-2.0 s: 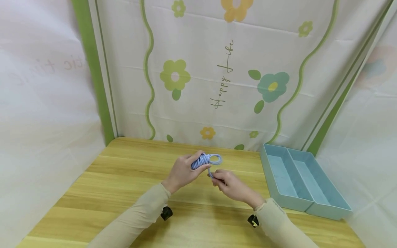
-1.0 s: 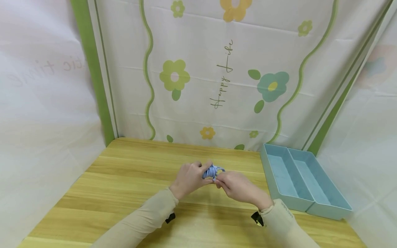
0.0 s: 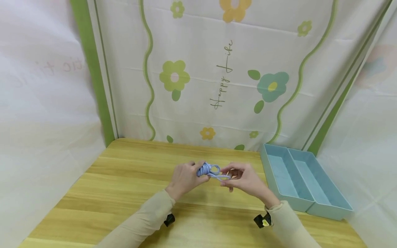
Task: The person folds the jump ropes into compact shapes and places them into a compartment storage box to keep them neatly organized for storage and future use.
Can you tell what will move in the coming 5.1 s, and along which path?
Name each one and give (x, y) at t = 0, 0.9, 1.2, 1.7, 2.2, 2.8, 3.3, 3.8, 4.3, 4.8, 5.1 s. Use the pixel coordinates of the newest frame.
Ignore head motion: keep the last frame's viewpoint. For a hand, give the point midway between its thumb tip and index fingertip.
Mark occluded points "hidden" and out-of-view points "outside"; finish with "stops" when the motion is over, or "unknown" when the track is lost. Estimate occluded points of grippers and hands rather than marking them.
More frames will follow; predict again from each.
coiled light blue jump rope: (207, 170) (211, 178) (210, 175) (208, 172) (206, 167) (209, 169) (209, 170) (209, 174) (209, 174) (206, 173) (205, 172)
left hand: (207, 171) (211, 180) (212, 179) (212, 174) (210, 169) (213, 171) (213, 172) (213, 177) (212, 177) (210, 174) (209, 173)
right hand: (221, 179) (215, 183) (216, 181) (225, 172) (229, 170) (223, 178) (223, 171) (222, 173) (222, 174) (227, 179) (230, 182)

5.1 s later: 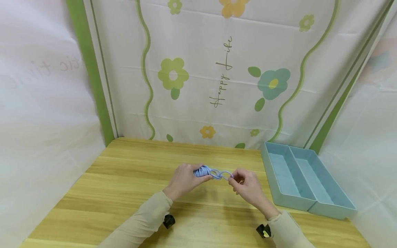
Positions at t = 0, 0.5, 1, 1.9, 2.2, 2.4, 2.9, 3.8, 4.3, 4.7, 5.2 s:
coiled light blue jump rope: (204, 172) (197, 164) (196, 162) (197, 162) (203, 164) (205, 164) (205, 164) (207, 171) (211, 171) (213, 173) (214, 175)
left hand: (208, 173) (202, 166) (201, 163) (200, 162) (209, 165) (210, 166) (210, 164) (213, 166) (216, 166) (218, 167) (219, 168)
right hand: (229, 182) (234, 192) (235, 197) (236, 193) (230, 180) (228, 172) (222, 170) (217, 170) (212, 175) stops

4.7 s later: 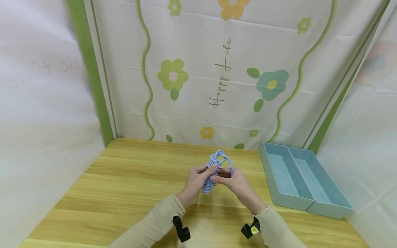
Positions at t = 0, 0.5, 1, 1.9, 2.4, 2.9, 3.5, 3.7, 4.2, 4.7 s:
coiled light blue jump rope: (212, 172) (214, 174) (213, 174) (212, 172) (217, 173) (232, 170) (260, 165) (272, 163) (287, 165) (282, 176)
left hand: (218, 167) (218, 168) (217, 166) (214, 163) (214, 165) (207, 165) (201, 165) (200, 164) (197, 165) (196, 168)
right hand: (212, 176) (212, 177) (212, 178) (214, 181) (218, 183) (234, 180) (267, 179) (277, 176) (290, 178) (289, 186)

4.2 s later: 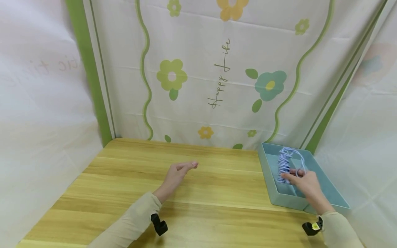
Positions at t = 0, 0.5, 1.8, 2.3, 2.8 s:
coiled light blue jump rope: (285, 165) (280, 176) hidden (281, 181) (281, 182)

